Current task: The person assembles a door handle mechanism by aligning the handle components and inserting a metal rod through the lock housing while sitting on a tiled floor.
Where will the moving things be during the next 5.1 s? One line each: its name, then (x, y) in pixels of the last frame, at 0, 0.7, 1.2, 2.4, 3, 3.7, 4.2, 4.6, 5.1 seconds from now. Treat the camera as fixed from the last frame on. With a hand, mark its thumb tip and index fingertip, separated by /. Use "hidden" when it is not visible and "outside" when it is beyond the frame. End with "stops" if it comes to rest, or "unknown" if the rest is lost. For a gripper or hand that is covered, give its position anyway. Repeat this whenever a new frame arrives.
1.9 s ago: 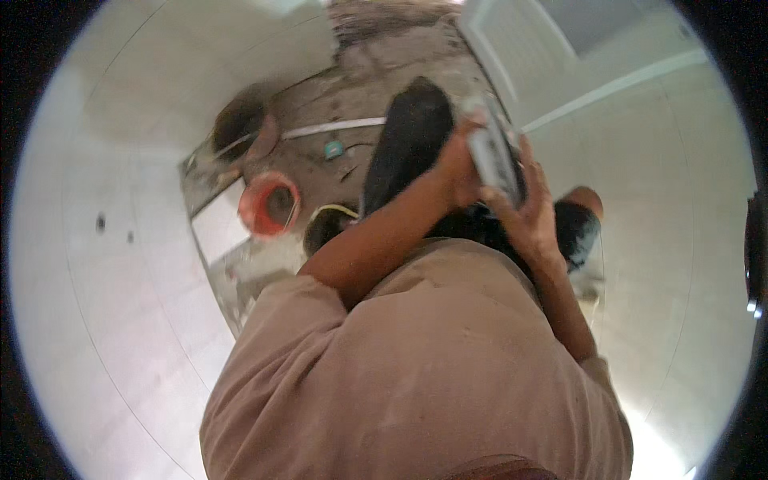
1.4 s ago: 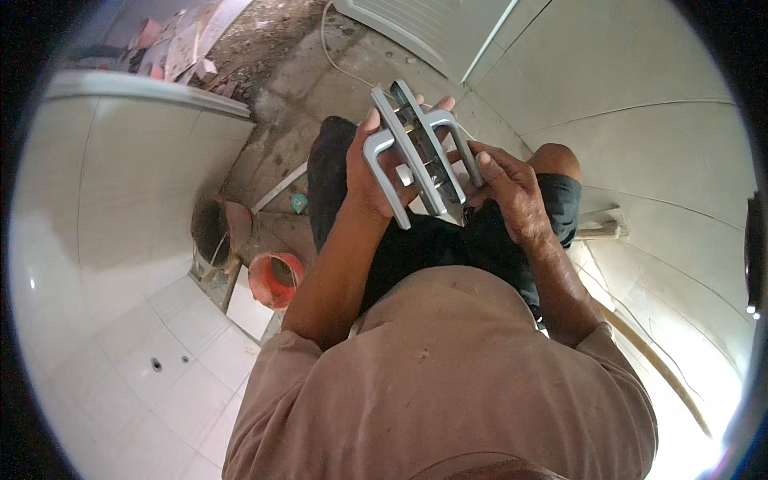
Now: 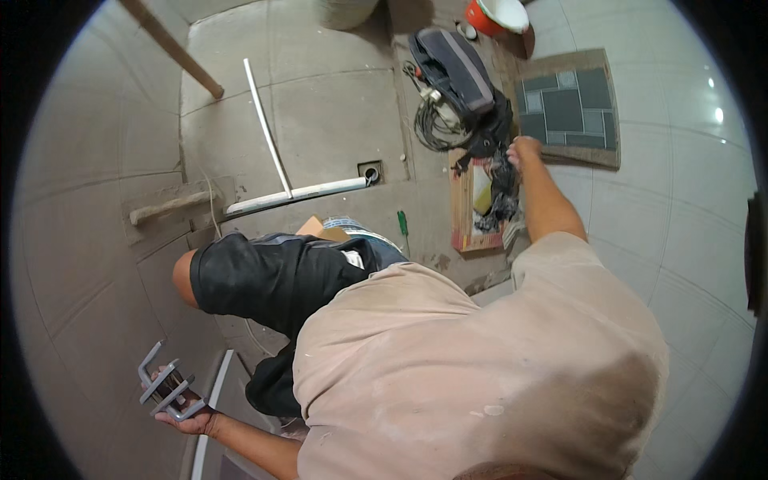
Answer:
silver door handle plate with thumb-turn: (173, 398) (165, 395) (207, 447) (227, 426) (215, 393) (215, 379) (238, 395) (258, 412) (255, 411)
silver door handle plate with spindle and rods: (157, 379) (155, 372) (198, 423) (220, 406) (212, 374) (211, 358) (229, 375) (245, 394) (247, 389)
green-handled screwdriver: (403, 229) (403, 229) hidden (348, 216) hidden hidden (245, 156) (193, 409) (201, 419)
left hand: (158, 418)/(147, 382) (144, 427)/(142, 396) (171, 461)/(154, 406) (192, 425)/(190, 389) (181, 406)/(183, 359) (180, 390)/(184, 347) (206, 410)/(203, 363) (235, 425)/(219, 381) (227, 430)/(224, 385)
right hand: (515, 139)/(512, 140) (398, 228)/(395, 225) (387, 221)/(396, 225) (397, 219)/(405, 215) (375, 215)/(380, 211) (352, 198)/(355, 195) (276, 108)/(272, 100) (220, 350)/(227, 340) (233, 372)/(241, 367)

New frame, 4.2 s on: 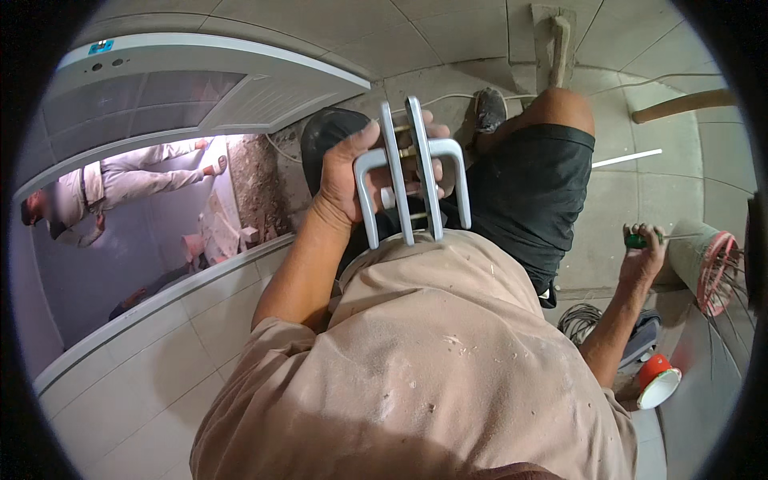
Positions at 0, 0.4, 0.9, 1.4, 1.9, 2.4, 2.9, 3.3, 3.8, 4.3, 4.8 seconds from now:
silver door handle plate with thumb-turn: (394, 175) (363, 197) (359, 190) (351, 193) (341, 199) (333, 199) (328, 197) (347, 188) (363, 175) (367, 173) (358, 175)
silver door handle plate with spindle and rods: (427, 168) (395, 186) (391, 180) (394, 180) (418, 176) (440, 172) (445, 171) (450, 168) (473, 156) (474, 148) (474, 146)
green-handled screwdriver: (646, 240) (493, 150) (448, 141) (440, 143) (457, 127) (470, 122) (474, 122) (478, 123) (498, 121) stops
left hand: (367, 123)/(428, 119) (341, 166)/(398, 137) (323, 147)/(385, 138) (341, 166)/(376, 142) (312, 161)/(374, 141) (304, 158)/(374, 135) (310, 158)/(370, 132) (320, 147)/(369, 133) (343, 149)/(362, 139) (346, 153)/(367, 134) (346, 154)/(364, 142)
right hand: (645, 226)/(649, 218) (462, 160)/(460, 159) (417, 162)/(412, 164) (410, 159)/(407, 163) (433, 142)/(429, 165) (452, 135)/(438, 152) (457, 135)/(443, 153) (462, 135)/(446, 148) (483, 130)/(465, 140) (485, 125)/(464, 135) (484, 124)/(466, 134)

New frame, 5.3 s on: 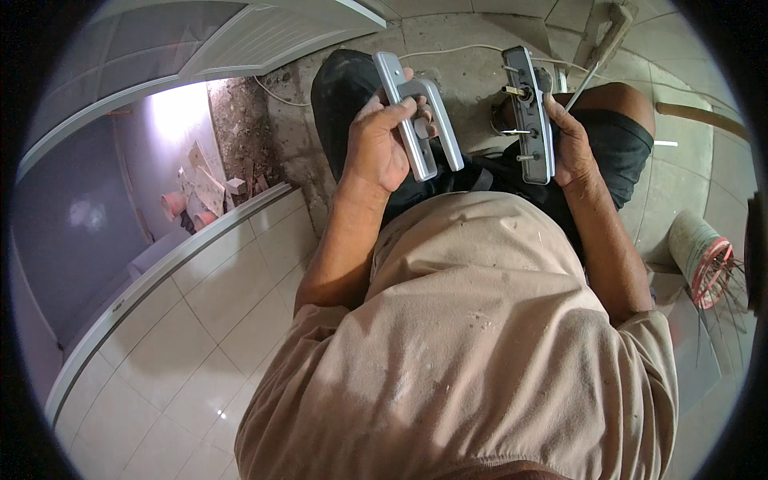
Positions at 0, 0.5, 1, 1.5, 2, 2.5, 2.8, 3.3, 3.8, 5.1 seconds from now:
silver door handle plate with thumb-turn: (408, 118) (413, 112) (412, 100) (407, 101) (405, 116) (397, 73) (392, 58) (390, 68) (415, 105) (414, 72)
silver door handle plate with spindle and rods: (529, 115) (526, 110) (530, 108) (527, 109) (526, 112) (491, 44) (462, 46) (458, 57) (462, 72) (446, 55)
green-handled screwdriver: (576, 96) (570, 90) (573, 92) (571, 92) (570, 93) (538, 35) (507, 21) (511, 25) (521, 43) (475, 28)
left hand: (408, 97)/(412, 76) (431, 110)/(422, 72) (436, 121)/(400, 69) (433, 119)/(398, 72) (398, 98)/(414, 88) (378, 56)/(404, 47) (374, 39)/(398, 32) (368, 50)/(397, 46) (414, 78)/(426, 70) (424, 52)/(424, 58)
right hand: (549, 95)/(523, 96) (545, 88)/(518, 92) (547, 88)/(520, 91) (545, 88)/(520, 93) (543, 90)/(517, 95) (512, 26)/(498, 38) (482, 23)/(477, 34) (481, 34)/(470, 44) (487, 44)/(474, 57) (457, 36)/(457, 47)

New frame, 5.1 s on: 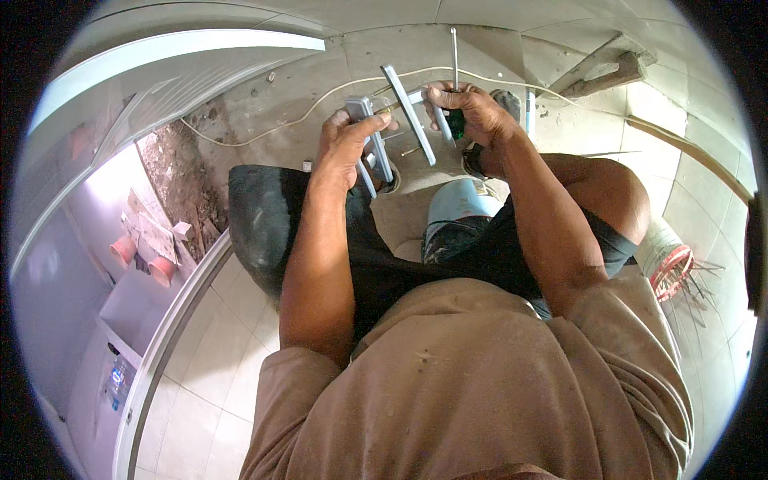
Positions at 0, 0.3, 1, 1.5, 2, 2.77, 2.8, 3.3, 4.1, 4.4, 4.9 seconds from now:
silver door handle plate with thumb-turn: (373, 142) (376, 148) (375, 156) (380, 151) (385, 186) (397, 357) (395, 358) (397, 346) (445, 351) stops
silver door handle plate with spindle and rods: (412, 114) (423, 109) (399, 115) (402, 117) (414, 125) (454, 331) (452, 333) (469, 333) (493, 325) (497, 326) (495, 318)
green-handled screwdriver: (456, 86) (465, 90) (453, 85) (465, 59) (490, 64) stops
left hand: (386, 117)/(383, 116) (384, 118)/(377, 118) (388, 116)/(388, 107) (391, 117)/(394, 107) (384, 129)/(414, 113) (370, 371)/(421, 274) (371, 373)/(422, 273) (376, 351)/(427, 275) (480, 350)/(498, 323) (484, 348)/(500, 313) (484, 342)/(494, 322)
right hand: (429, 90)/(426, 99) (439, 85)/(434, 97) (426, 84)/(429, 96) (474, 71)/(478, 58) (445, 82)/(423, 103) (478, 326)/(456, 299) (476, 328)/(454, 301) (501, 317)/(480, 312) (527, 312)/(499, 288) (532, 314)/(509, 308) (534, 303)/(510, 284)

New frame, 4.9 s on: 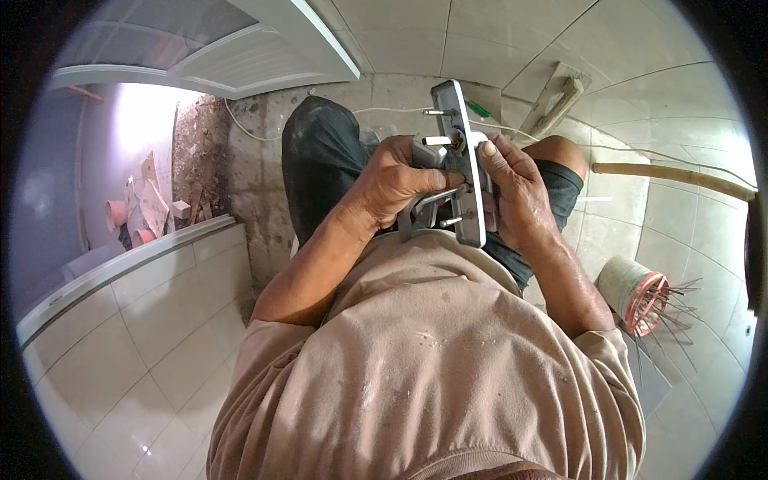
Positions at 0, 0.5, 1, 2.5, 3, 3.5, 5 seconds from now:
silver door handle plate with spindle and rods: (461, 163) (452, 162) (469, 145) (477, 103) (478, 96) (465, 100) (496, 125)
left hand: (454, 179)/(460, 165) (447, 182)/(455, 169) (449, 162)/(451, 158) (447, 145)/(448, 159) (451, 140)/(453, 152) (436, 132)/(447, 145) (475, 189)/(469, 173)
right hand: (487, 141)/(470, 145) (503, 159)/(483, 142) (496, 134)/(476, 131) (489, 149)/(501, 125) (485, 139)/(496, 117) (498, 126)/(485, 117) (496, 162)/(492, 130)

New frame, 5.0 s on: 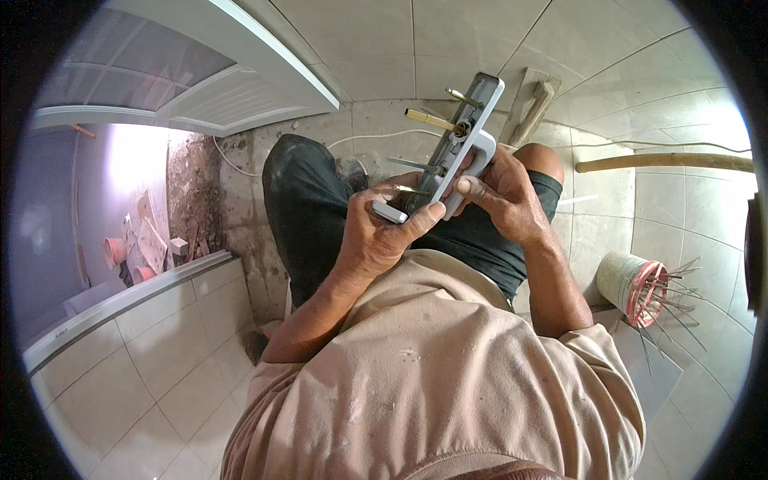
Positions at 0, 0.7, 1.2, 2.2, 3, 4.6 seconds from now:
silver door handle plate with thumb-turn: (389, 212) (401, 221) (415, 247) (362, 239) (354, 248) (344, 236)
silver door handle plate with spindle and rods: (457, 144) (469, 157) (479, 174) (413, 172) (410, 188) (404, 183)
left hand: (441, 208)/(437, 193) (456, 222)/(442, 194) (460, 242)/(444, 209) (411, 233)/(397, 211) (400, 237)/(385, 207) (394, 228)/(375, 204)
right hand: (460, 180)/(456, 149) (476, 180)/(467, 146) (470, 191)/(461, 160) (416, 193)/(407, 166) (426, 188)/(404, 168) (427, 182)/(410, 179)

